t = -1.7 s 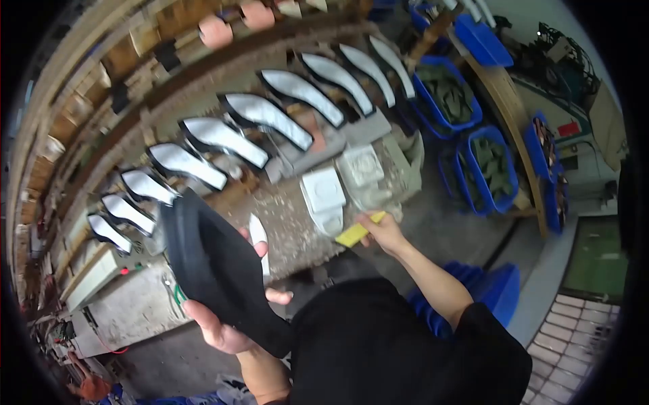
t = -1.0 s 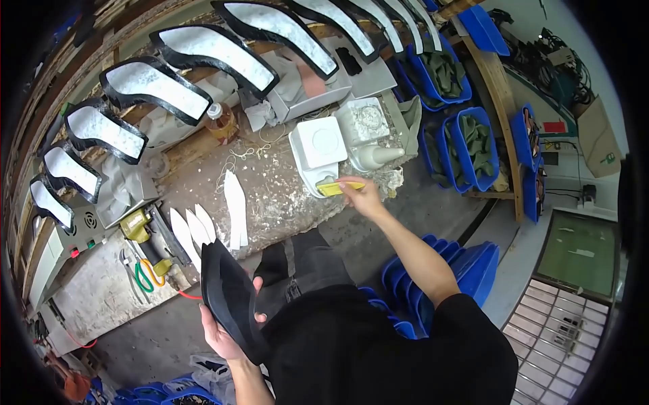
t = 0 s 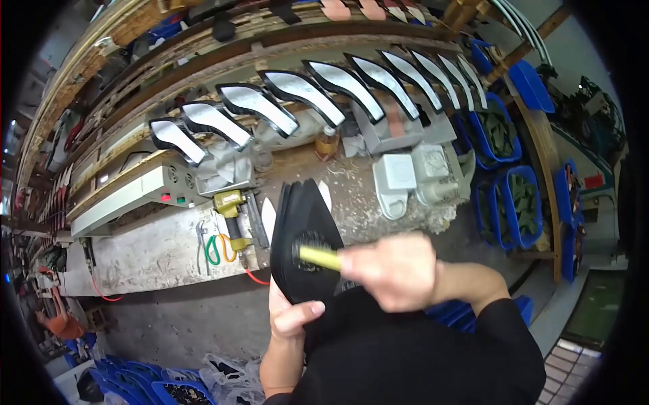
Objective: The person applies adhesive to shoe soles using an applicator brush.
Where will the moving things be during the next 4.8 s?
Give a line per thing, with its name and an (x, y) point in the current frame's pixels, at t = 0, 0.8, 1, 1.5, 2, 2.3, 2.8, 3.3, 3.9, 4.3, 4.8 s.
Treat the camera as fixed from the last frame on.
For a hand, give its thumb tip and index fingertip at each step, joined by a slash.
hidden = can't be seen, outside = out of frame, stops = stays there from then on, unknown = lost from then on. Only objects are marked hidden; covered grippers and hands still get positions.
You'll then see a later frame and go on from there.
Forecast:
yellow applicator brush: (330, 259) (383, 200) (378, 199) (392, 224) (312, 271) (305, 333) (314, 326) (267, 282) (286, 300) (286, 271) (262, 303)
stack of black soles: (301, 248) (298, 283) (300, 280) (288, 268) (287, 264) (273, 262) (262, 256) (272, 254) (258, 258) (256, 256) (252, 248)
left hand: (315, 310)/(297, 246) (299, 349)/(283, 282) (302, 346)/(286, 280) (306, 339)/(279, 263) (296, 325)/(282, 249) (232, 279)/(248, 231) (225, 253)/(234, 221) (230, 252)/(253, 220) (221, 264)/(238, 228) (223, 269)/(236, 235) (224, 260)/(226, 227)
right hand: (362, 248)/(350, 244) (391, 208)/(371, 197) (391, 191)/(374, 181) (408, 233)/(395, 219) (349, 287)/(327, 293) (344, 317)/(324, 324) (345, 329)/(336, 331) (307, 298)/(295, 302) (304, 288)/(294, 292) (305, 261)/(291, 263) (289, 302)/(278, 306)

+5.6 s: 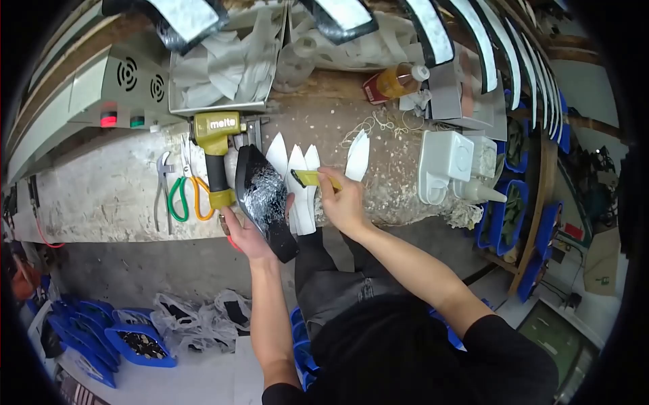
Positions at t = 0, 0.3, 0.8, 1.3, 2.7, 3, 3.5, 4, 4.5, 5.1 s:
yellow applicator brush: (312, 179) (381, 190) (448, 273) (589, 342) hidden hidden (620, 245) hidden (581, 288) (514, 313)
stack of black soles: (264, 202) (264, 202) (306, 268) (473, 331) (596, 301) hidden hidden hidden hidden (569, 284)
white sole padding insert: (300, 192) (325, 192) (352, 274) (483, 343) (588, 281) (608, 273) hidden hidden hidden hidden
left hand: (226, 209)/(249, 179) (227, 214)/(248, 184) (366, 327)/(312, 243) (444, 395)/(471, 305) unknown
right hand: (324, 179)/(321, 172) (386, 177)/(373, 163) (471, 245)/(461, 220) unknown

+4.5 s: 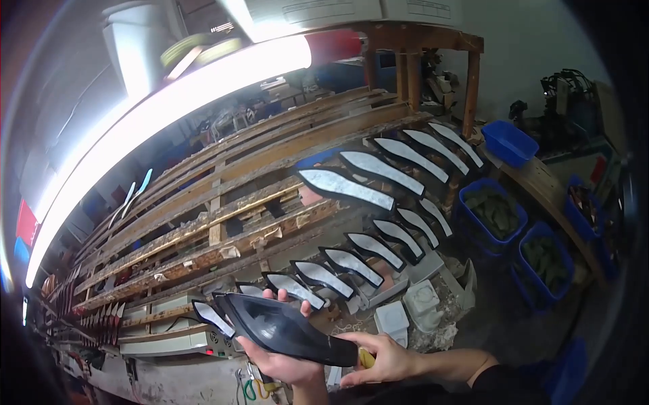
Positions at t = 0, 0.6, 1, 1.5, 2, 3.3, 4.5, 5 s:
yellow applicator brush: (366, 357) (350, 389) (402, 367) (406, 344) (410, 349) (333, 370) (326, 355) (306, 393)
stack of black soles: (282, 329) (292, 365) (303, 375) (325, 395) (336, 396) outside outside (306, 393)
left hand: (244, 332)/(249, 297) (263, 372)/(265, 343) (276, 370)/(275, 351) (307, 392)/(310, 375) outside/(331, 381) outside/(293, 394) outside/(298, 395) outside/(299, 384)
right hand: (344, 379)/(337, 339) (328, 400)/(330, 376) (397, 363)/(396, 348) (409, 344)/(406, 342) (410, 351)/(404, 348) (332, 353)/(323, 349) (335, 357)/(324, 355) (330, 399)/(313, 400)

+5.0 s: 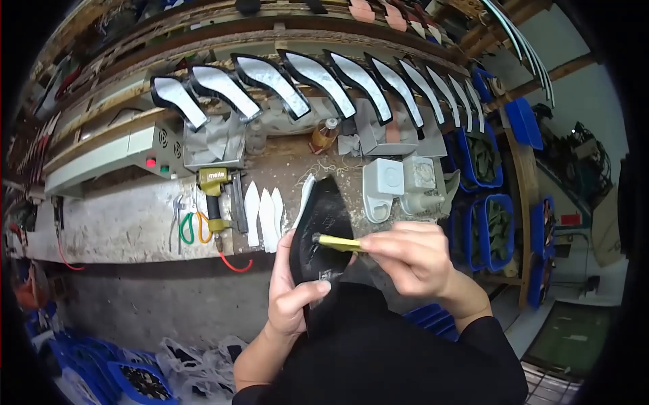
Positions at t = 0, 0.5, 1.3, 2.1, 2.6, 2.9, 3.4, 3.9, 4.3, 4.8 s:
yellow applicator brush: (343, 243) (335, 274) (347, 310) (302, 235) (346, 218) (251, 218) (308, 217) (259, 268) (286, 204) (273, 212)
stack of black soles: (320, 243) (319, 245) (286, 221) (274, 229) (260, 241) (257, 252) (237, 239) (222, 239) (214, 240) (240, 228)
left hand: (327, 307)/(307, 225) (297, 278)/(297, 211) (243, 210)/(259, 173) (220, 237)/(236, 183) (214, 245)/(246, 201) (213, 253)/(242, 212) (196, 262)/(218, 216) unknown
right hand: (375, 261)/(364, 258) (369, 283)/(359, 282) (366, 320)/(357, 316) (351, 269)/(336, 261) (370, 211)/(357, 199) (294, 230)/(280, 223) (317, 246)/(301, 227) (296, 245)/(278, 237) (290, 202)/(286, 197) (280, 210)/(279, 205)

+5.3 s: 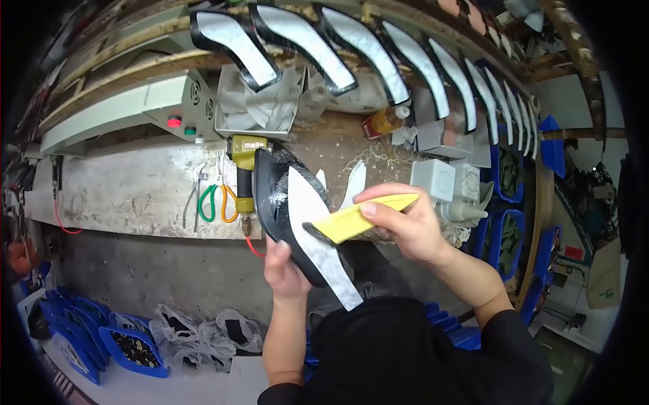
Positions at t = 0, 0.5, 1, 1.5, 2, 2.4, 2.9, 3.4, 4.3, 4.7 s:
yellow applicator brush: (360, 217) (503, 187) (499, 307) (575, 278) (597, 209) (597, 140) (564, 248) (518, 271) (441, 216) (440, 224)
stack of black soles: (287, 218) (371, 259) (447, 257) (485, 202) hidden hidden (566, 140) (535, 209) (411, 263) (391, 274)
black shoe sole: hidden hidden hidden hidden (588, 83) (581, 61) (582, 64) (582, 64) hidden hidden
white sole padding insert: (317, 235) (398, 273) (461, 262) (478, 194) (602, 94) (588, 64) (582, 63) (582, 63) hidden hidden
left hand: (288, 246)/(287, 199) (387, 317)/(382, 240) (428, 268)/(449, 209) (466, 176)/(489, 132) unknown
right hand: (368, 209)/(358, 196) (496, 209)/(493, 186) (515, 286)/(516, 295) (562, 282)/(568, 268) (600, 194)/(602, 162) (599, 126)/(599, 112) (564, 271)/(565, 203) (509, 287)/(515, 238) (444, 224)/(442, 219) (445, 223)/(441, 219)

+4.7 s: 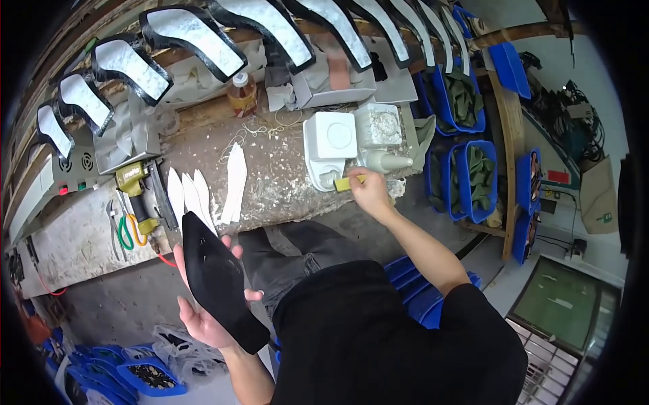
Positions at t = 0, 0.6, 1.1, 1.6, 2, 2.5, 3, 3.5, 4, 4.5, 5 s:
yellow applicator brush: (348, 182) (342, 182) (407, 196) (360, 245) (323, 299) (431, 248) (447, 226) (442, 256) (429, 205) (310, 283) (319, 309)
stack of black soles: (220, 283) (252, 276) (281, 254) (305, 239) (284, 275) (287, 322) (309, 320) (288, 312) (305, 316) (282, 282) (287, 282)
left hand: (198, 295)/(181, 243) (258, 299)/(229, 240) (287, 277)/(270, 215) (311, 305)/(289, 204) (302, 341)/(260, 236) (302, 375)/(268, 295) (315, 375)/(292, 289) (315, 367)/(258, 276) (321, 371)/(266, 271) (308, 340)/(252, 249) (264, 337)/(252, 238)
right hand: (353, 180)/(349, 176) (349, 184)/(344, 178) (405, 197)/(397, 190) (389, 249)/(384, 246) (377, 270)/(369, 281) (422, 230)/(407, 214) (447, 242)/(434, 231) (435, 277)/(424, 275) (414, 267)/(400, 271) (355, 283)/(345, 295) (364, 302)/(358, 320)

